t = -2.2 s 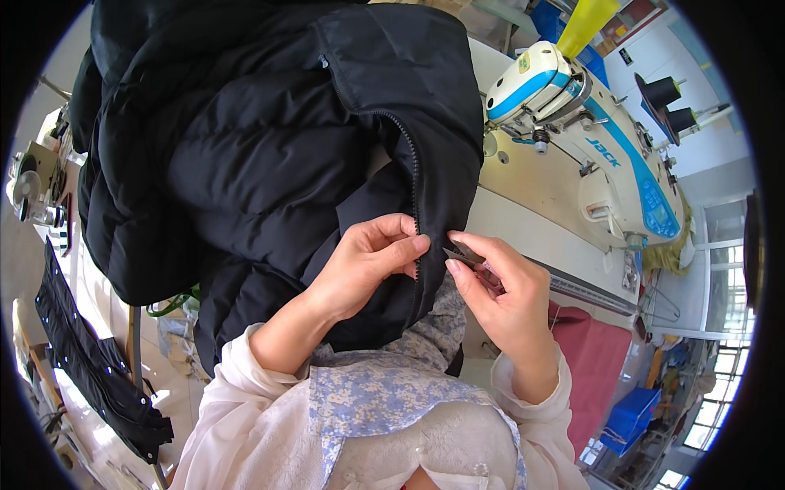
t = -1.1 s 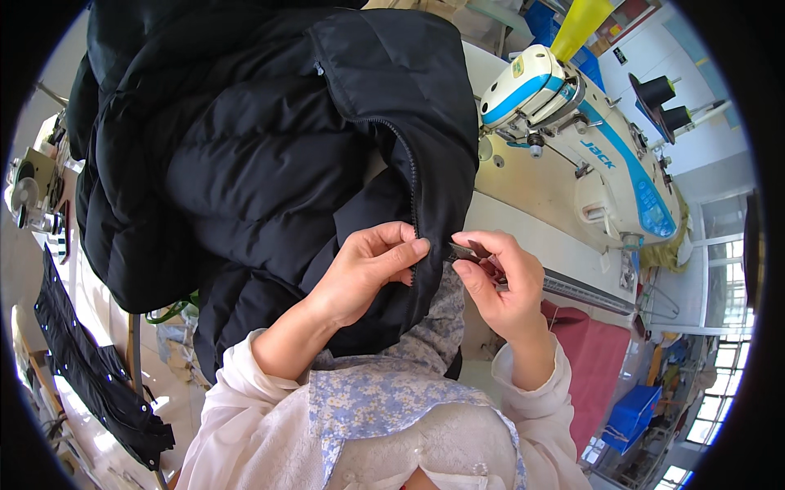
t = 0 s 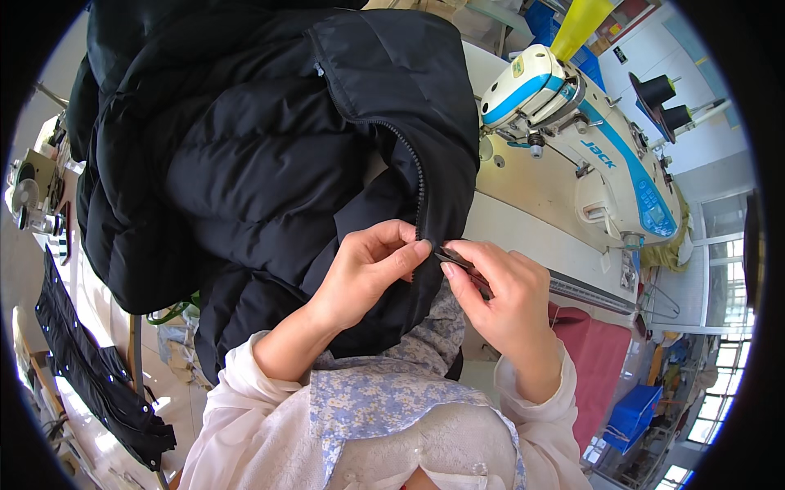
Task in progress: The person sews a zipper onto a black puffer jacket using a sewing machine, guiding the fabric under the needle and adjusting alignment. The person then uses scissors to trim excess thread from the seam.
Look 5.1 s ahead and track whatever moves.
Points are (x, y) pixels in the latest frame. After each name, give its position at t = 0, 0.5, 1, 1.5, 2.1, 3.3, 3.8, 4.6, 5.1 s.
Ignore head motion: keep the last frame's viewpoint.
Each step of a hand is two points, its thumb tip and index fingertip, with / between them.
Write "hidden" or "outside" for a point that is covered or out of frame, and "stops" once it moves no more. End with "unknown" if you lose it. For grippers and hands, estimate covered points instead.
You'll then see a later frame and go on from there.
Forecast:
black puffer jacket: (298, 178) (299, 178) (303, 175) (302, 174) (302, 176) (298, 175) (300, 176) (306, 168) (319, 166)
pink-handled thread snips: (466, 268) (481, 254) (487, 264) (537, 228) (501, 245) (483, 221) (478, 226) (549, 217) (561, 216)
left hand: (423, 246)/(425, 248) (427, 247)/(429, 254) (429, 249)/(429, 251) (420, 246)/(425, 246) (412, 236)/(422, 241) (409, 213)/(410, 216) (409, 206)/(410, 209) (414, 221)/(409, 226) (423, 230)/(430, 233)
right hand: (448, 267)/(452, 251) (438, 267)/(450, 261) (442, 266)/(461, 249) (491, 222)/(498, 223) (456, 235)/(466, 245) (442, 200)/(456, 210) (444, 213)/(455, 221) (547, 210)/(552, 199) (419, 276)/(446, 218)

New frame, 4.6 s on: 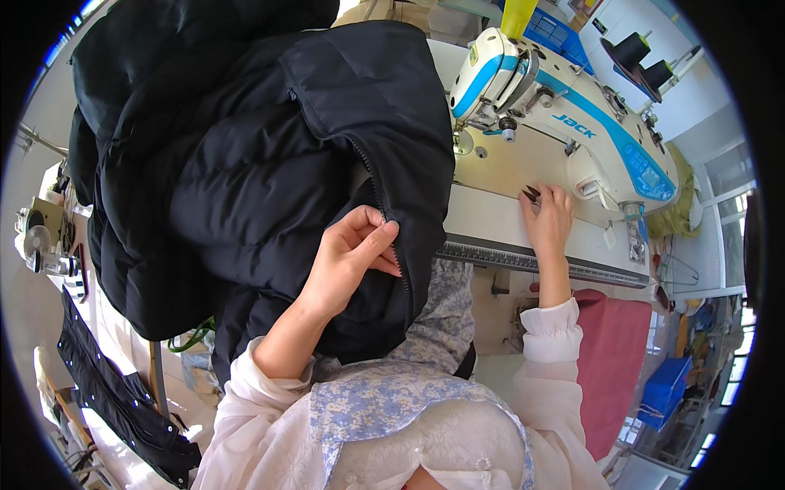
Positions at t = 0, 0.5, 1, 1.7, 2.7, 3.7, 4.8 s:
black puffer jacket: (285, 190) (293, 186) (314, 184) (231, 106) (329, 159) (341, 148) (344, 147)
pink-handled thread snips: (538, 198) (549, 195) (549, 195) (549, 195) (549, 195) (485, 199) (482, 189)
left hand: (390, 222)/(388, 229) (397, 229)/(407, 232) (395, 193)/(416, 189) (155, 16)/(162, 12) (403, 197)/(421, 174) (439, 197)/(431, 195) (444, 203)/(439, 195)
right hand: (534, 191)/(538, 180) (406, 275)/(420, 215) (439, 265)/(452, 226) (236, 254)/(254, 251) (491, 245)/(489, 215) (471, 206)/(479, 193) (465, 199)/(475, 183)

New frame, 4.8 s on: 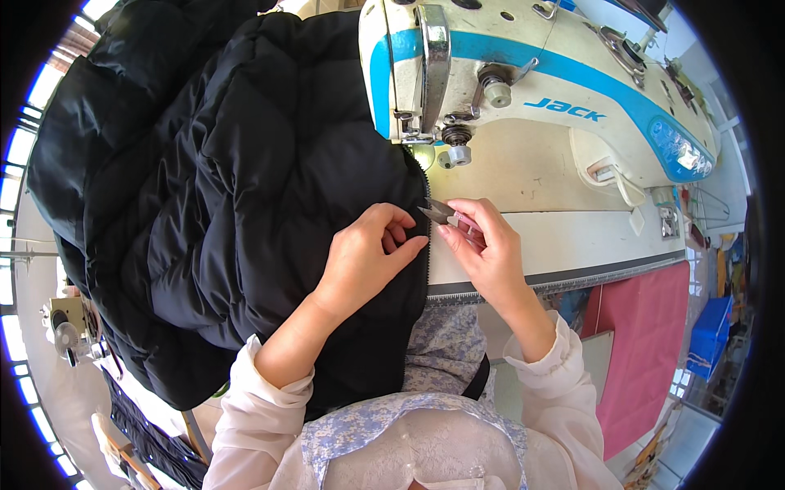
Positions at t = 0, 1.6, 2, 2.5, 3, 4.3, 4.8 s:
pink-handled thread snips: (453, 219) (447, 189) (459, 255) (442, 263) (503, 233) (548, 204) (548, 204)
left hand: (414, 238)/(406, 229) (426, 255)/(431, 248) (409, 241)/(414, 236) (428, 227)/(432, 222) (399, 279)/(409, 275) (373, 189)/(393, 156) (383, 164)/(392, 141)
right hand: (438, 229)/(448, 205) (437, 192)/(444, 177) (447, 263)/(461, 245) (427, 267)/(442, 255) (492, 234)/(505, 225) (404, 261)/(406, 217) (407, 240)/(411, 195)

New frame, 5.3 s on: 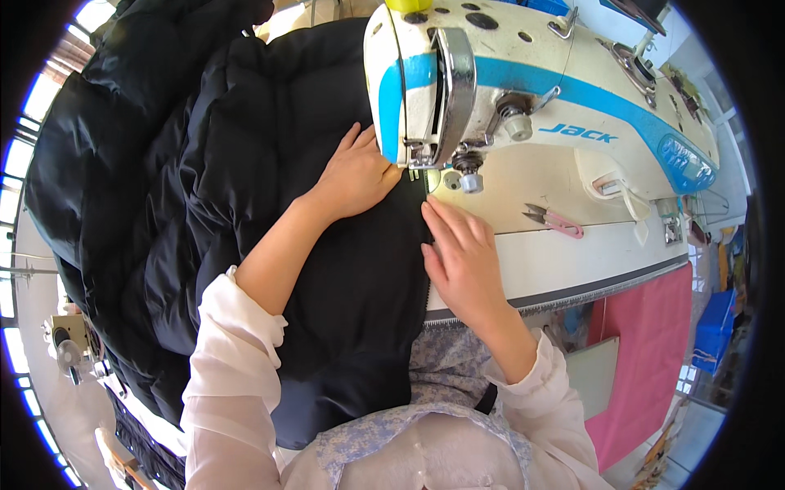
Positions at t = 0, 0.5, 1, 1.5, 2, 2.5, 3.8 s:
black puffer jacket: (288, 223) (271, 244) (264, 242) (276, 226) (274, 221) (270, 214) (270, 212)
left hand: (395, 168)/(399, 154) (378, 277)/(388, 261) (374, 237)/(365, 232) (373, 209)/(370, 207) (372, 202)/(379, 194) (358, 183)/(368, 188) (367, 180)/(377, 187)
right hand: (425, 252)/(428, 216) (400, 379)/(422, 387) (385, 290)/(387, 261) (368, 232)/(361, 231) (364, 224)/(359, 220) (354, 224)/(351, 223) (364, 198)/(347, 193)

